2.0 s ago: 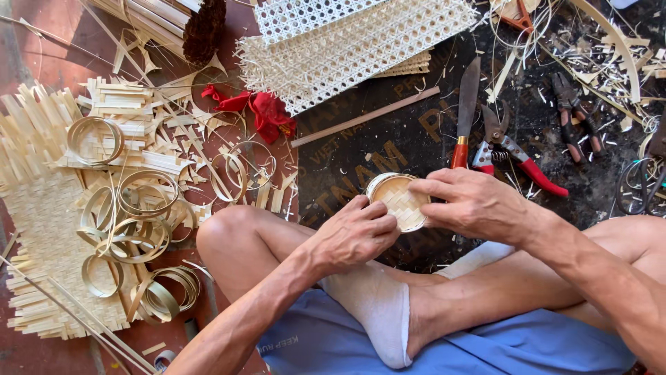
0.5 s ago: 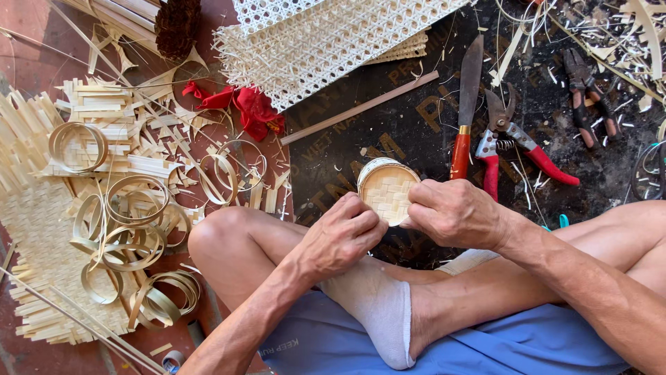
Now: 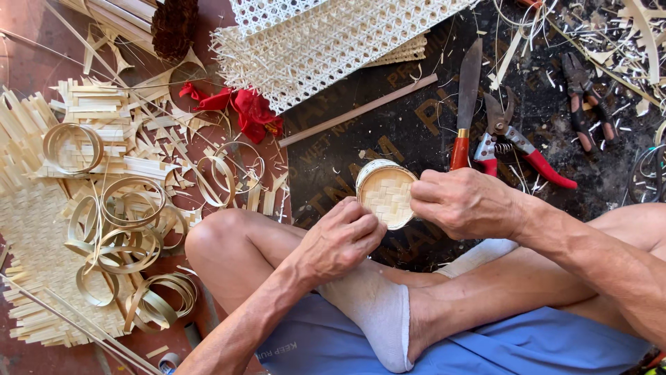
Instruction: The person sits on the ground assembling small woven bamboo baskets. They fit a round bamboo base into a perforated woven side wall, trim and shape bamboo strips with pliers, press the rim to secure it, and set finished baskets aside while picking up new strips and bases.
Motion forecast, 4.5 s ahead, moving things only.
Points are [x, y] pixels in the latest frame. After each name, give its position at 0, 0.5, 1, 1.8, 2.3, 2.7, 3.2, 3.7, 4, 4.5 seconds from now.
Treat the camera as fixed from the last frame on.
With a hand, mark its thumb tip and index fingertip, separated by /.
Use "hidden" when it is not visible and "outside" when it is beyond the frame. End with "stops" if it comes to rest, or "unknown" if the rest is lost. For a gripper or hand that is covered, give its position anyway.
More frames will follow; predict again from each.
small woven bamboo basket: [386, 194] [384, 193] [375, 192] [377, 193] [374, 186] [379, 198] [375, 204] [371, 203] [377, 198] [381, 200]
left hand: [371, 248]/[384, 226] [380, 241]/[380, 233] [373, 231]/[374, 224] [372, 243]/[388, 222] [395, 229]/[402, 218] [365, 175]/[368, 164] [359, 195]/[368, 180] [359, 189]/[368, 176] [360, 186]/[370, 172] [361, 194]/[376, 169]
right hand: [428, 219]/[424, 209] [410, 212]/[416, 209] [397, 202]/[401, 201] [407, 205]/[410, 201] [392, 176]/[393, 158] [385, 182]/[391, 174] [379, 195]/[384, 191] [377, 194]/[383, 195] [383, 183]/[391, 163] [385, 184]/[387, 171]

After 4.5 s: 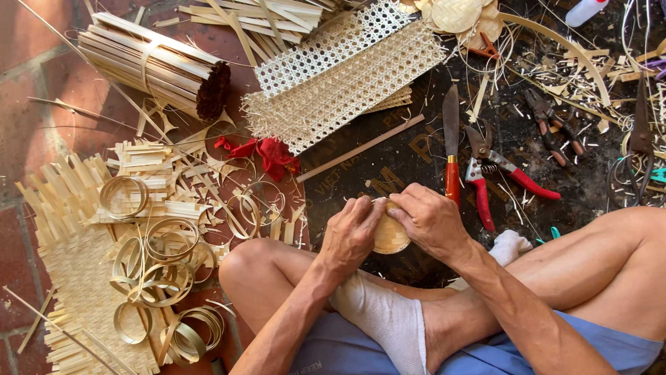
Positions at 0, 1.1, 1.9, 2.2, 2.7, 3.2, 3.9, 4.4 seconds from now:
small woven bamboo basket: [389, 226] [390, 226] [393, 228] [391, 229] [392, 228] [394, 226] [396, 230] [401, 245]
left hand: [371, 222]/[382, 197] [373, 218]/[388, 197] [375, 223]/[389, 204] [375, 221]/[387, 203] [376, 219]/[389, 201] [375, 215]/[389, 196] [376, 222]/[395, 201] [389, 225]/[386, 223]
right hand: [391, 211]/[392, 199] [400, 208]/[400, 195] [397, 210]/[394, 206] [395, 214]/[404, 210] [404, 210]/[405, 208] [401, 204]/[408, 208] [406, 212]/[404, 203] [400, 225]/[401, 216]

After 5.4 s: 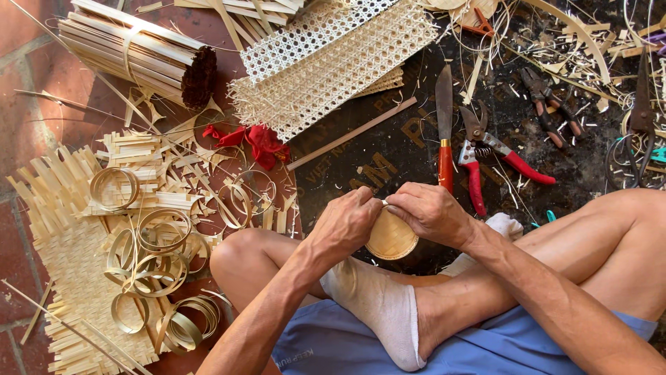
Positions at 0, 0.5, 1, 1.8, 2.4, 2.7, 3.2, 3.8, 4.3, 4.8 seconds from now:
small woven bamboo basket: [391, 229] [396, 232] [397, 237] [393, 237] [392, 212] [392, 210] [387, 212] [372, 249] [357, 335] [365, 357]
dark-handled pliers: [548, 105] [548, 105] [548, 105] [548, 105] [548, 105] [548, 105] [548, 105] [538, 94] [515, 119] [430, 290]
left hand: [373, 216]/[372, 213] [381, 216]/[382, 210] [378, 227]/[383, 216] [378, 223]/[378, 215] [370, 208]/[370, 196] [363, 204]/[363, 187] [361, 210]/[358, 192] [371, 301]/[360, 200] outside/[361, 269] outside/[367, 293]
right hand: [390, 211]/[390, 202] [393, 212]/[398, 204] [397, 215]/[400, 208] [389, 214]/[393, 208] [412, 196]/[410, 185] [413, 192]/[411, 182] [410, 205]/[406, 191] [515, 118]/[527, 100] [492, 174]/[486, 158] [473, 298]/[461, 261]

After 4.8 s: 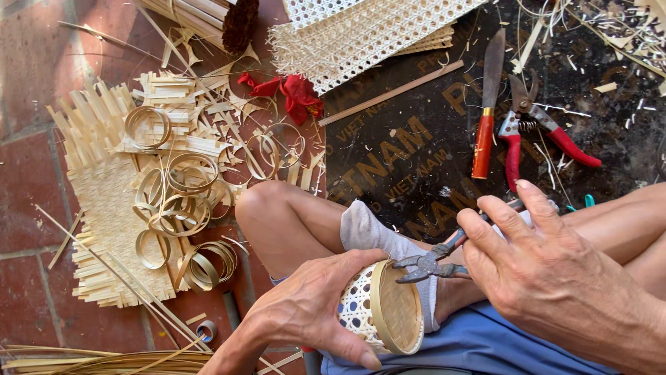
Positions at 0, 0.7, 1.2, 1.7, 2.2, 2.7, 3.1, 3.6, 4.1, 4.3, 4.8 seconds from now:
small woven bamboo basket: [382, 307] [384, 315] [386, 326] [392, 310] [406, 291] [409, 236] [397, 181] [407, 178] [407, 178] [407, 178] [431, 180]
dark-handled pliers: [453, 256] [444, 265] [442, 274] [614, 94] [614, 106] stops
knife with red-orange handle: [488, 105] [488, 105] [488, 105] [488, 105] [488, 105] [488, 105] [488, 105] [487, 107] [495, 136] [549, 125] [540, 205]
left hand: [372, 370]/[386, 255] [368, 373]/[381, 257] outside/[383, 272] [364, 357]/[394, 262] [370, 350]/[396, 239] [371, 250]/[383, 207] [376, 177]/[371, 163] [403, 288]/[407, 265] [405, 275]/[392, 232] [403, 208]/[370, 161] [453, 221]/[418, 155]
right hand: [494, 272]/[486, 234] [485, 280]/[495, 264] [481, 282]/[491, 269] [456, 209]/[457, 189] [500, 228]/[504, 206] [429, 195]/[427, 194] [457, 158]/[449, 157] [465, 115]/[487, 98] [488, 121]/[489, 128] [540, 128]/[535, 133] [504, 208]/[500, 194]

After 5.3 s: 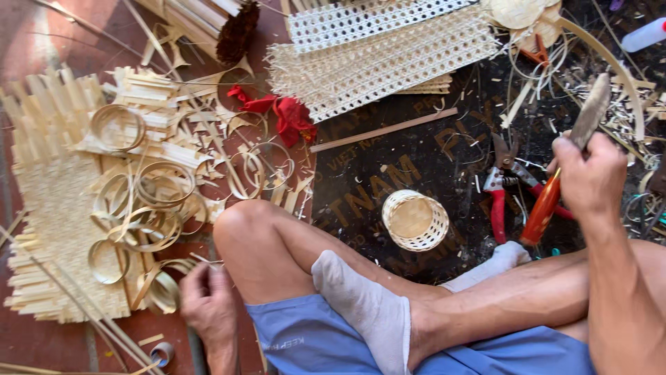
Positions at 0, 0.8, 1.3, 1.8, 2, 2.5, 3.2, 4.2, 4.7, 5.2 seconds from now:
small woven bamboo basket: [415, 220] [415, 220] [415, 220] [421, 214] [423, 213] [424, 216] [427, 222] [431, 230] [435, 232] [439, 230]
knife with red-orange handle: [565, 159] [557, 152] [552, 148] stops
grey pipe with red tape: hidden [285, 338] [503, 303] [532, 282] [485, 257] [469, 258] [497, 266] [513, 269] [477, 267] [475, 261]
left hand: [226, 265]/[217, 257] [291, 349]/[280, 340] [414, 287]/[395, 273] [416, 260]/[406, 194] [430, 248]/[408, 191] [425, 248]/[408, 195] [440, 258]/[405, 205] [439, 275]/[403, 203] [438, 274]/[407, 210] [430, 269]/[418, 198]

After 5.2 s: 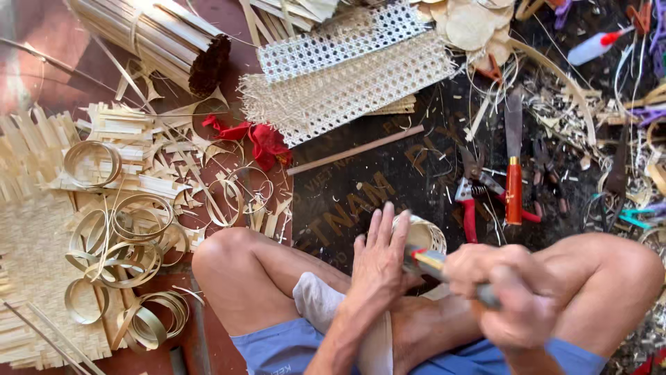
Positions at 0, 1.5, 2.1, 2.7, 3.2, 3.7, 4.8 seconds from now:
grey pipe with red tape: [450, 273] [485, 294] [450, 276] [450, 274] [455, 277] [523, 308] [489, 300]
left hand: [417, 280]/[398, 212] [434, 287]/[393, 229] [430, 285]/[402, 224] [422, 291]/[398, 232] [415, 291]/[409, 228] [428, 285]/[394, 221] [432, 279]/[413, 223]
right hand: [482, 279]/[482, 277] [536, 312]/[518, 309] [469, 260]/[469, 274] [482, 272]/[468, 282] [479, 271]/[474, 275] outside/[582, 358] [482, 279]/[475, 269]

